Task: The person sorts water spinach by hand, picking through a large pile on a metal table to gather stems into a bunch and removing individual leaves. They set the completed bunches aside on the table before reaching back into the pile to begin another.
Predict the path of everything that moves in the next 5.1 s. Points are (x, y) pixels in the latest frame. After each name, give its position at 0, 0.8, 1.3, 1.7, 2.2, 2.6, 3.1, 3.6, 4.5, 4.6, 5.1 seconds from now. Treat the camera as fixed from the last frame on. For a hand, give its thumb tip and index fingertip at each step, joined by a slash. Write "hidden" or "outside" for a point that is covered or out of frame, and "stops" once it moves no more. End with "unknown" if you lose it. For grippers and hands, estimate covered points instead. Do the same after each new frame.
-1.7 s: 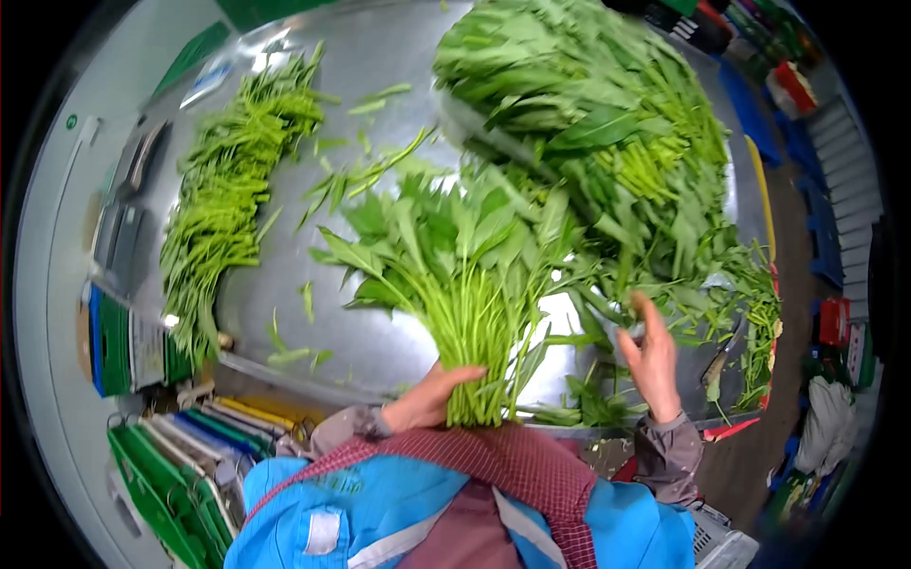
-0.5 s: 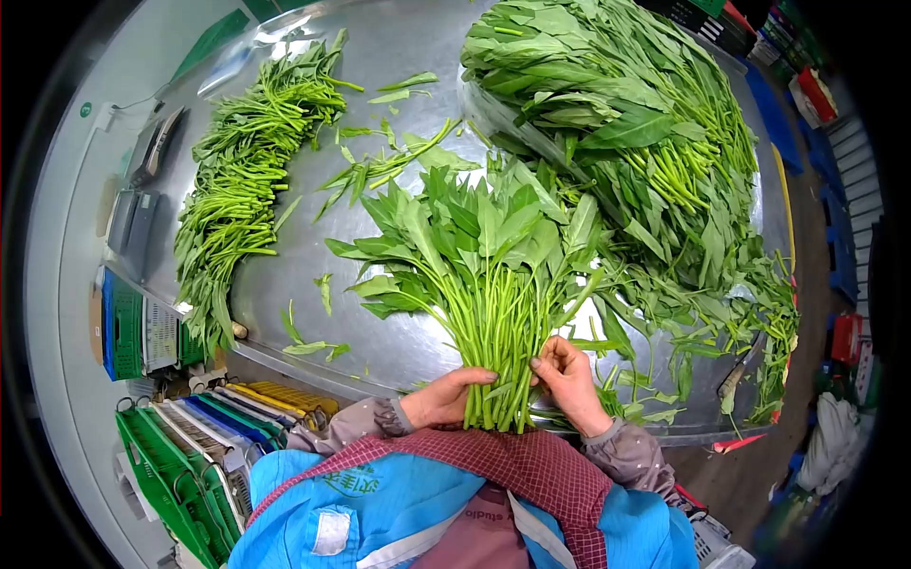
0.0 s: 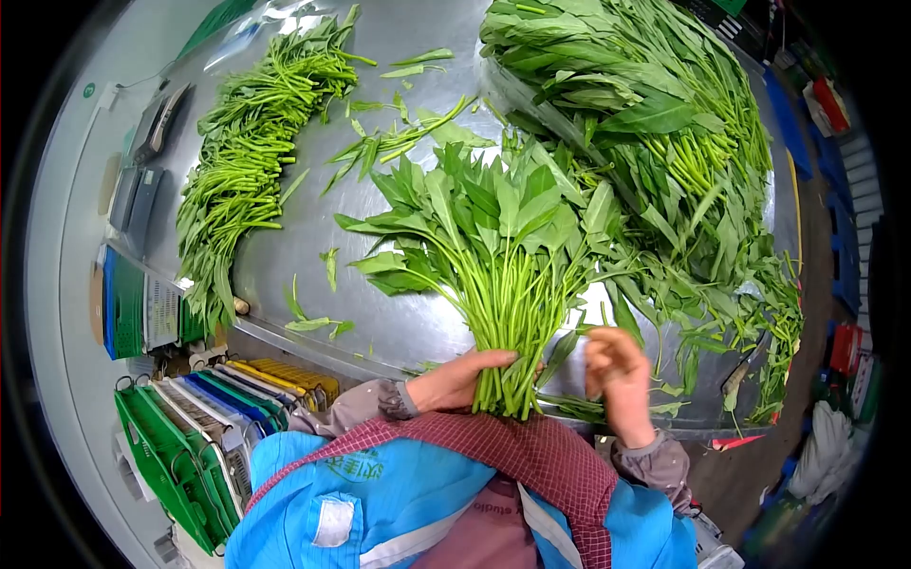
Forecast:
bunch of water spinach: (501, 277) (500, 280) (498, 275) (489, 234) (493, 280) (497, 281) (495, 275) (502, 273) (502, 278) (501, 277) (509, 247)
left hand: (513, 355)/(535, 355) (508, 356)/(527, 354) (506, 350)/(524, 345) (495, 364)/(499, 326) (505, 372)/(508, 338) (496, 368)/(502, 339) (501, 321)/(513, 310) (506, 318)/(506, 302) (500, 340)/(501, 330) (500, 347)/(501, 335) (492, 358)/(493, 335)
right hand: (582, 373)/(584, 349) (533, 364)/(537, 357) (577, 363)/(570, 343) (545, 328)/(533, 320) (515, 354)/(522, 327) (529, 349)/(522, 331) (517, 364)/(517, 332) (519, 371)/(520, 340) (520, 354)/(516, 342) (519, 354)/(516, 343) (609, 287)/(618, 267)

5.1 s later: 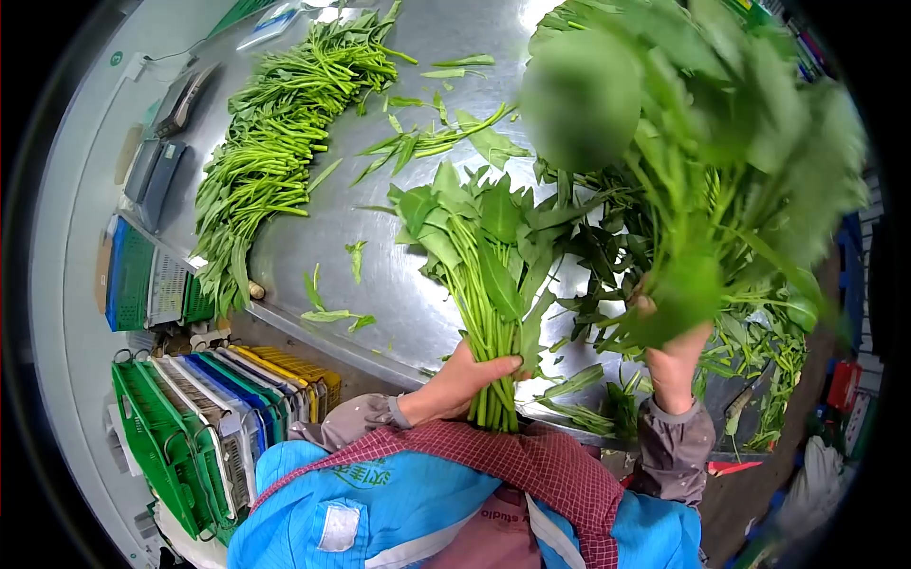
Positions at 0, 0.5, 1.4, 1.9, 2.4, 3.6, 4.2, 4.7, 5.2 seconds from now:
bunch of water spinach: (548, 256) (540, 277) (542, 278) (541, 245) (513, 277) (522, 272) (522, 279) (522, 261) (506, 228)
left hand: (521, 364)/(521, 341) (520, 354)/(522, 329) (522, 355)/(524, 330) (503, 318)/(507, 291) (501, 355)/(511, 344) (517, 363)/(515, 341) (516, 362)/(515, 338) (472, 332)/(472, 313) (504, 346)/(504, 307)
right hand: (639, 302)/(649, 284) (543, 341)/(558, 323) (542, 361)/(547, 332) (666, 341)/(679, 320) (521, 363)/(525, 334) (534, 373)/(541, 346) (530, 356)/(551, 324) (586, 370)/(589, 341) (555, 350)/(559, 320)

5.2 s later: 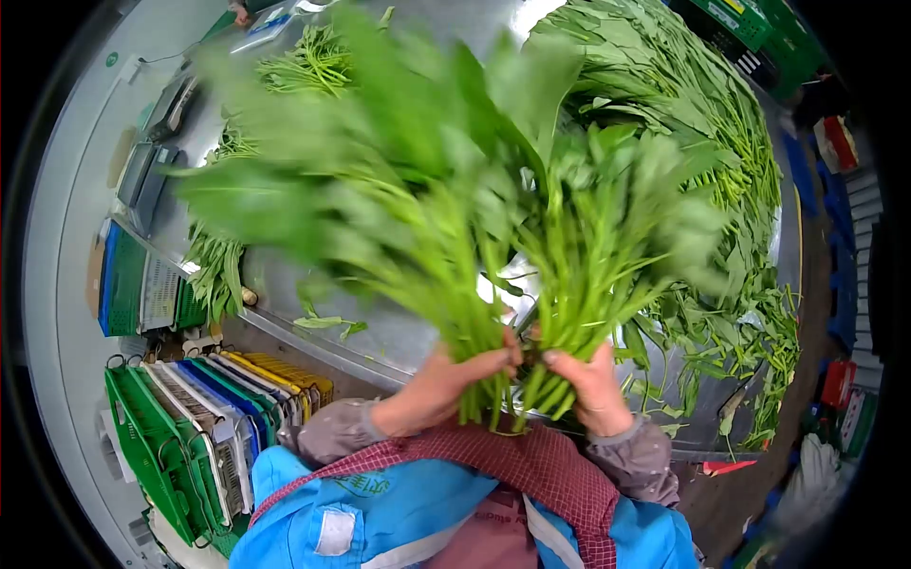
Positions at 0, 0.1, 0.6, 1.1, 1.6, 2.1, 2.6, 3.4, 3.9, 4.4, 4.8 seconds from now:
bunch of water spinach: (498, 235) (510, 268) (511, 274) (512, 283) (501, 226) (487, 269) (325, 74) (277, 121) hidden hidden hidden
left hand: (497, 352)/(497, 314) (515, 350)/(522, 335) (516, 367)/(517, 339) (518, 356)/(530, 341) (521, 373)/(525, 344) (525, 384)/(532, 353) (370, 152)/(387, 133) (273, 113)/(284, 115) (334, 147)/(326, 142) (371, 168)/(364, 161) (376, 179)/(368, 173)
right hand: (548, 356)/(551, 325) (530, 365)/(530, 338) (550, 377)/(552, 350) (547, 376)/(542, 345) (531, 357)/(529, 331) (522, 357)/(521, 333) (523, 328)/(516, 307) (597, 295)/(595, 278) (758, 192)/(767, 188) (765, 176)/(778, 168) (757, 164)/(776, 134)

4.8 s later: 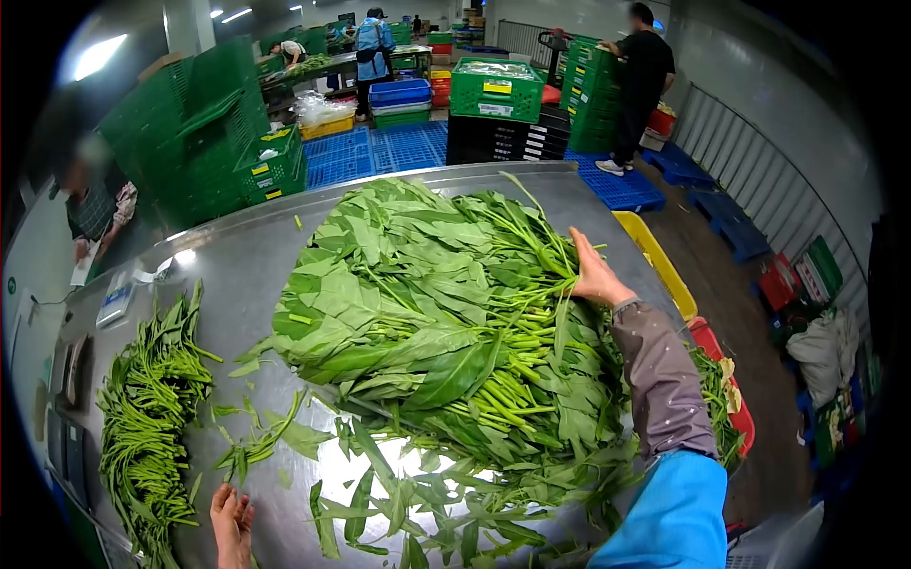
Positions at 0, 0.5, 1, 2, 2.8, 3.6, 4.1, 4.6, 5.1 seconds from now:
bunch of water spinach: (491, 260) (486, 259) (486, 259) (250, 364) (348, 548) (360, 561) outside outside outside
small knife: (673, 466) (673, 466) (673, 466) (673, 466) (673, 466) (673, 466) (673, 466) (654, 485) (484, 564)
left hand: (229, 495)/(223, 487) (237, 495)/(231, 488) (250, 497)/(243, 489) outside/(329, 539) outside outside outside outside/(409, 554) outside/(428, 551)
right hand: (559, 287)/(567, 233) (553, 286)/(558, 241) (562, 291)/(564, 247) (401, 496)/(410, 388) outside outside (558, 557)/(540, 548) (652, 497)/(664, 489) outside/(502, 568)

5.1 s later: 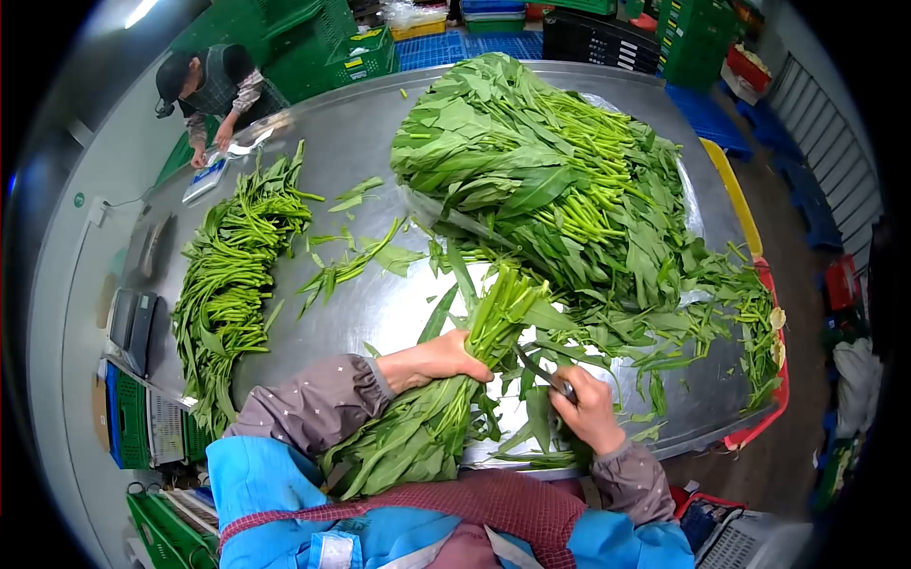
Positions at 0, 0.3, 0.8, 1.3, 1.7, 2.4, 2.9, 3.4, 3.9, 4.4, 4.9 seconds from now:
bunch of water spinach: (441, 398) (451, 403) (453, 406) (415, 377) (424, 333) (454, 388) (450, 371) (448, 374) (435, 343) (416, 416) (424, 428)
small knife: (545, 374) (536, 357) (533, 353) (569, 366) hidden hidden (572, 416) stops
left hand: (491, 378)/(497, 352) (498, 393)/(504, 370) (499, 398)/(503, 371) (458, 341)/(459, 308) (449, 284)/(430, 254) (422, 384)/(446, 389) (450, 416)/(445, 386) (454, 420)/(463, 405) (423, 394)/(434, 369) (383, 462)/(408, 444) (396, 479)/(417, 437)
right hand: (556, 393)/(561, 378) (537, 365)/(545, 350) (541, 372)/(550, 358) (572, 390)/(578, 380) (513, 402)/(555, 308) (481, 374)/(476, 376) (466, 410)/(469, 394) (472, 418)/(469, 418) (436, 392)/(434, 400) (524, 392)/(509, 406) (569, 341)/(566, 351)

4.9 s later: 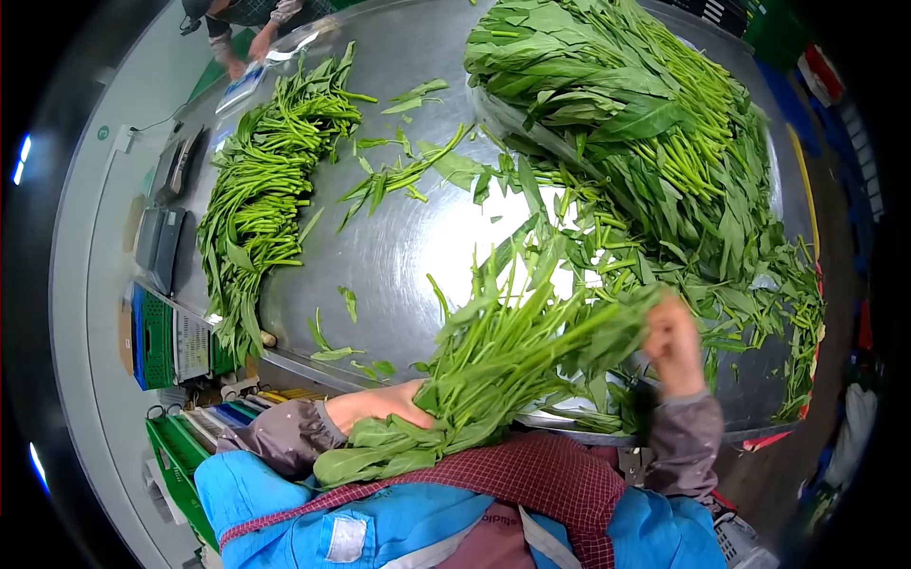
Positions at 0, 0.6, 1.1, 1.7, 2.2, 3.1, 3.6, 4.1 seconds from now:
bunch of water spinach: (477, 373) (490, 390) (506, 375) (512, 377) (502, 363) (497, 365) hidden hidden
left hand: (438, 432)/(465, 381) (464, 444)/(494, 394) (466, 444)/(490, 382) (466, 442)/(493, 385) (461, 441)/(485, 381) (426, 429)/(457, 381) unknown
right hand: (655, 302)/(650, 313) (585, 307)/(585, 298) (617, 278)/(621, 274) (686, 245)/(680, 230) (611, 310)/(606, 317) (692, 264)/(686, 269) (630, 276)/(595, 265) (699, 251)/(692, 246)

